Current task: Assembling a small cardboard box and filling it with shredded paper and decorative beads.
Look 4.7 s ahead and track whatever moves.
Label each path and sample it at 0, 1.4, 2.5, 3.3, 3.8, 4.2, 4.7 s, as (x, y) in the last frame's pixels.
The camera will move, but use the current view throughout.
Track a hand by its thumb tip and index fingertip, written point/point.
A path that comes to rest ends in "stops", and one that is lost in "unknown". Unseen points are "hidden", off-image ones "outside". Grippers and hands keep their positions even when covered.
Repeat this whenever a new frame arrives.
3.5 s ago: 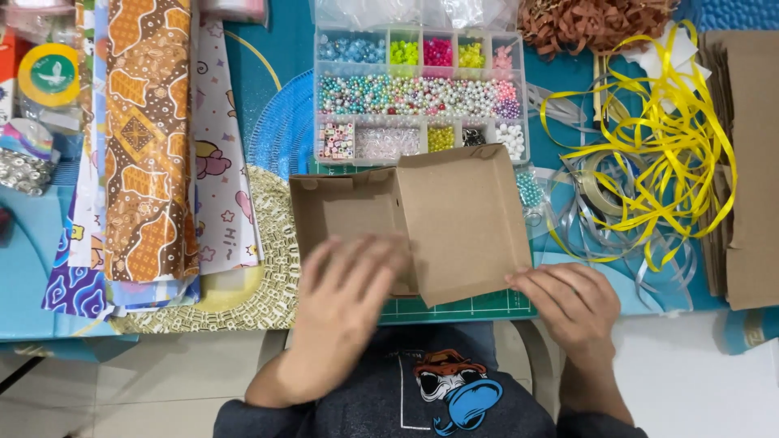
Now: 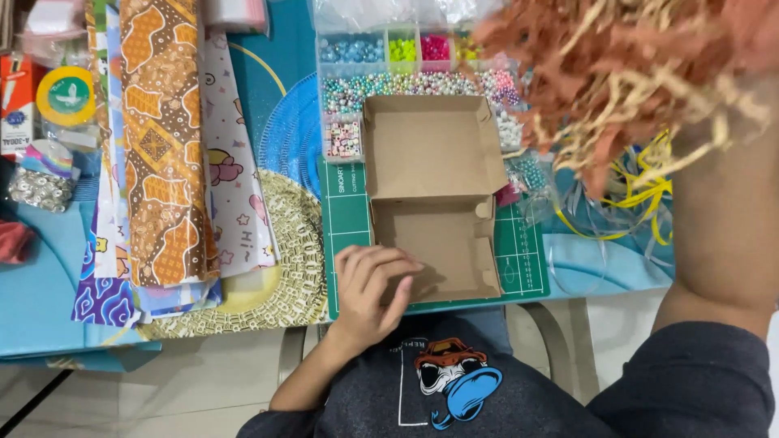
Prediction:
bunch of brown shredded paper: hidden (427, 236) (443, 243) (450, 240) (439, 242) (438, 229) (438, 225)
left hand: (409, 277)/(415, 266) (413, 304)/(382, 297) (421, 289)/(416, 263) (474, 338)/(435, 277) (470, 328)/(428, 282) (473, 320)/(422, 257) (469, 321)/(439, 263)

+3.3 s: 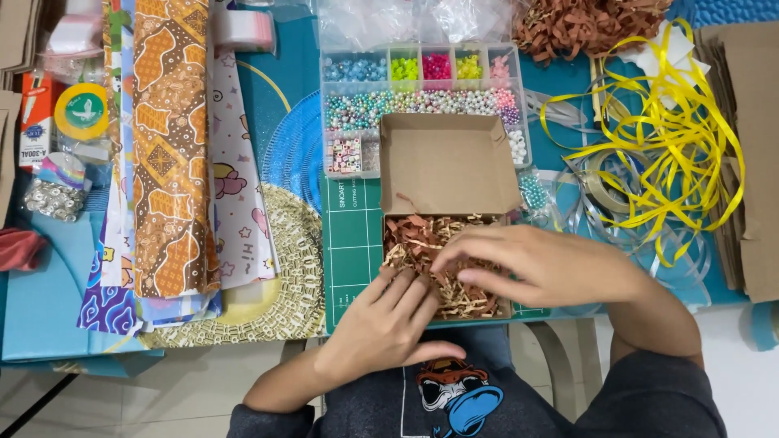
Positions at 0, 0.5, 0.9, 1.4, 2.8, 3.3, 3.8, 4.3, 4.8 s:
bunch of brown shredded paper: (441, 262) (434, 261) (435, 249) (433, 246) (432, 253) (439, 256) (439, 260) (431, 255) (432, 251)
left hand: (467, 358)/(431, 294) (465, 347)/(424, 298) (468, 339)/(419, 273) (464, 339)/(436, 279) (457, 337)/(444, 297) (460, 354)/(432, 289) (451, 345)/(418, 284) (455, 327)/(442, 288) (460, 341)/(443, 290)
right hand: (459, 274)/(435, 264) (431, 269)/(400, 253) (440, 323)/(456, 283) (439, 284)/(430, 256) (434, 268)/(417, 249) (463, 309)/(460, 264) (489, 321)/(469, 278) (433, 268)/(417, 255) (433, 253)/(400, 223)

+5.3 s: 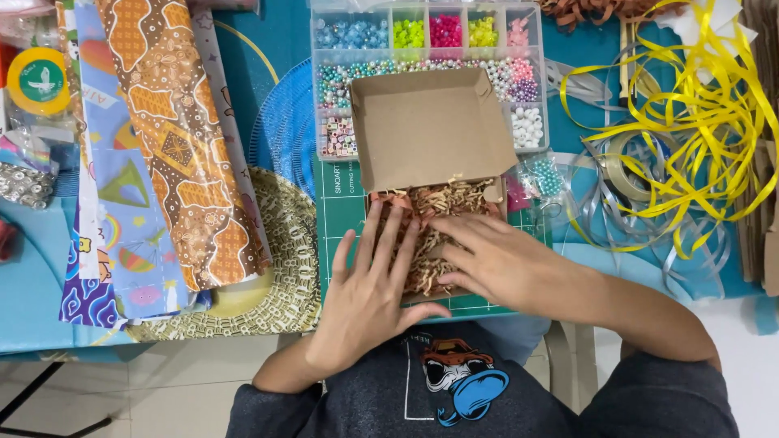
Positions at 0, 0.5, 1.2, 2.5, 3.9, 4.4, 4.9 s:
small bag of turquoise beads: (544, 178) (544, 178) (544, 178) (544, 178) (544, 178) (546, 216) (531, 215)
left hand: (455, 318)/(415, 219) (447, 318)/(404, 299) (470, 329)/(434, 282) (451, 310)/(431, 288) (394, 288)/(399, 276) (399, 279)/(405, 274) (402, 275)/(406, 267)
right hand: (444, 283)/(438, 254) (444, 301)/(469, 269) (435, 254)/(412, 237) (421, 263)/(396, 228) (543, 153)/(546, 152) (557, 221)/(563, 216) (544, 222)/(548, 221)

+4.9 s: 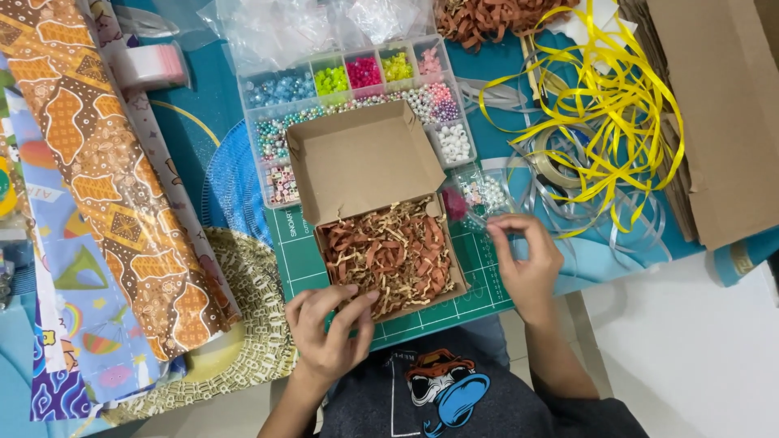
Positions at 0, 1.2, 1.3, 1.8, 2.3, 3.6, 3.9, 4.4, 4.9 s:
small bag of turquoise beads: (480, 219) (473, 236) (481, 222) (473, 240) (411, 228) stops
small bag of pink beads: (454, 203) (454, 203) (454, 203) (454, 203) hidden (461, 197) (463, 209) (467, 227) (473, 227)
left hand: (368, 300)/(369, 291) (364, 293)/(363, 289) (358, 295)/(359, 289) (350, 348)/(357, 320) (355, 321)/(364, 296) (360, 346)/(375, 320) (360, 344)/(374, 318) (362, 342)/(374, 316) (361, 337)/(375, 311)
right hand: (490, 224)/(493, 222) (481, 228)/(478, 222) (492, 225)/(494, 218) (480, 237)/(478, 232) (418, 220)/(412, 214) (459, 211)/(459, 174) (470, 206)/(471, 199) (473, 226)/(473, 217) (488, 225)/(486, 219)

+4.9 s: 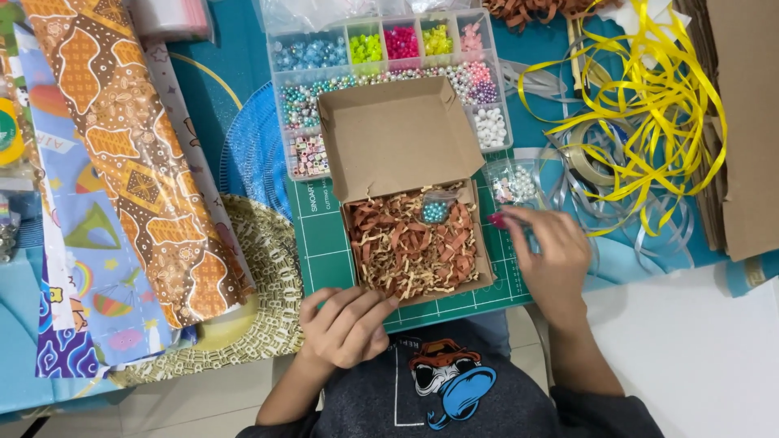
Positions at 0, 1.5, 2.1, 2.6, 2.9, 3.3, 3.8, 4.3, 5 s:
small bag of pink beads: (497, 220) (378, 227) stops
small bag of letter beads: (504, 189) (504, 189) (508, 197) (504, 196) (441, 274) (382, 275) stops
small bag of white beads: (521, 184) (521, 184) (521, 184) (521, 184) (521, 184) (521, 184) (521, 184) (521, 187) (489, 196)
left hand: (379, 325)/(394, 299) (388, 319)/(397, 295) (375, 317)/(382, 296) (360, 315)/(343, 309) (359, 308)/(358, 289) (353, 335)/(363, 300) (374, 352)/(392, 303) stops
right hand: (514, 220)/(513, 213) (494, 202)/(510, 156) (512, 194)/(515, 187) (511, 214)/(511, 210) (455, 262)/(457, 255) (384, 295)/(381, 280) (507, 198)/(508, 182) (511, 189)/(515, 165) (497, 209)/(499, 201)

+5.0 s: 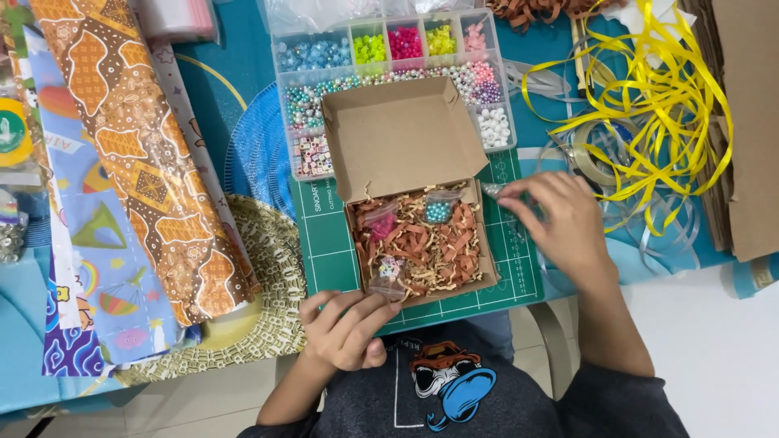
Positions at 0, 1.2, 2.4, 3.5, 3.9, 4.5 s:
small brown cardboard box: (410, 191) (410, 191) (410, 191) (409, 188) (429, 215) (435, 241)
small bag of white beads: (493, 191) (445, 260) (445, 260) (445, 260) (445, 260) hidden
small bag of clear beads: (526, 218) (526, 218) (473, 248) (407, 249) (407, 249) hidden
left hand: (380, 343)/(395, 304) (381, 328)/(394, 295) (377, 292)/(377, 276) (339, 246)/(303, 196) (349, 237)/(315, 184) (350, 252)/(353, 196)
right hand: (501, 204)/(503, 196) (516, 271)/(501, 253) (480, 247)/(484, 238) (481, 141)/(486, 103) (489, 187)/(493, 156) (474, 219)/(487, 189)

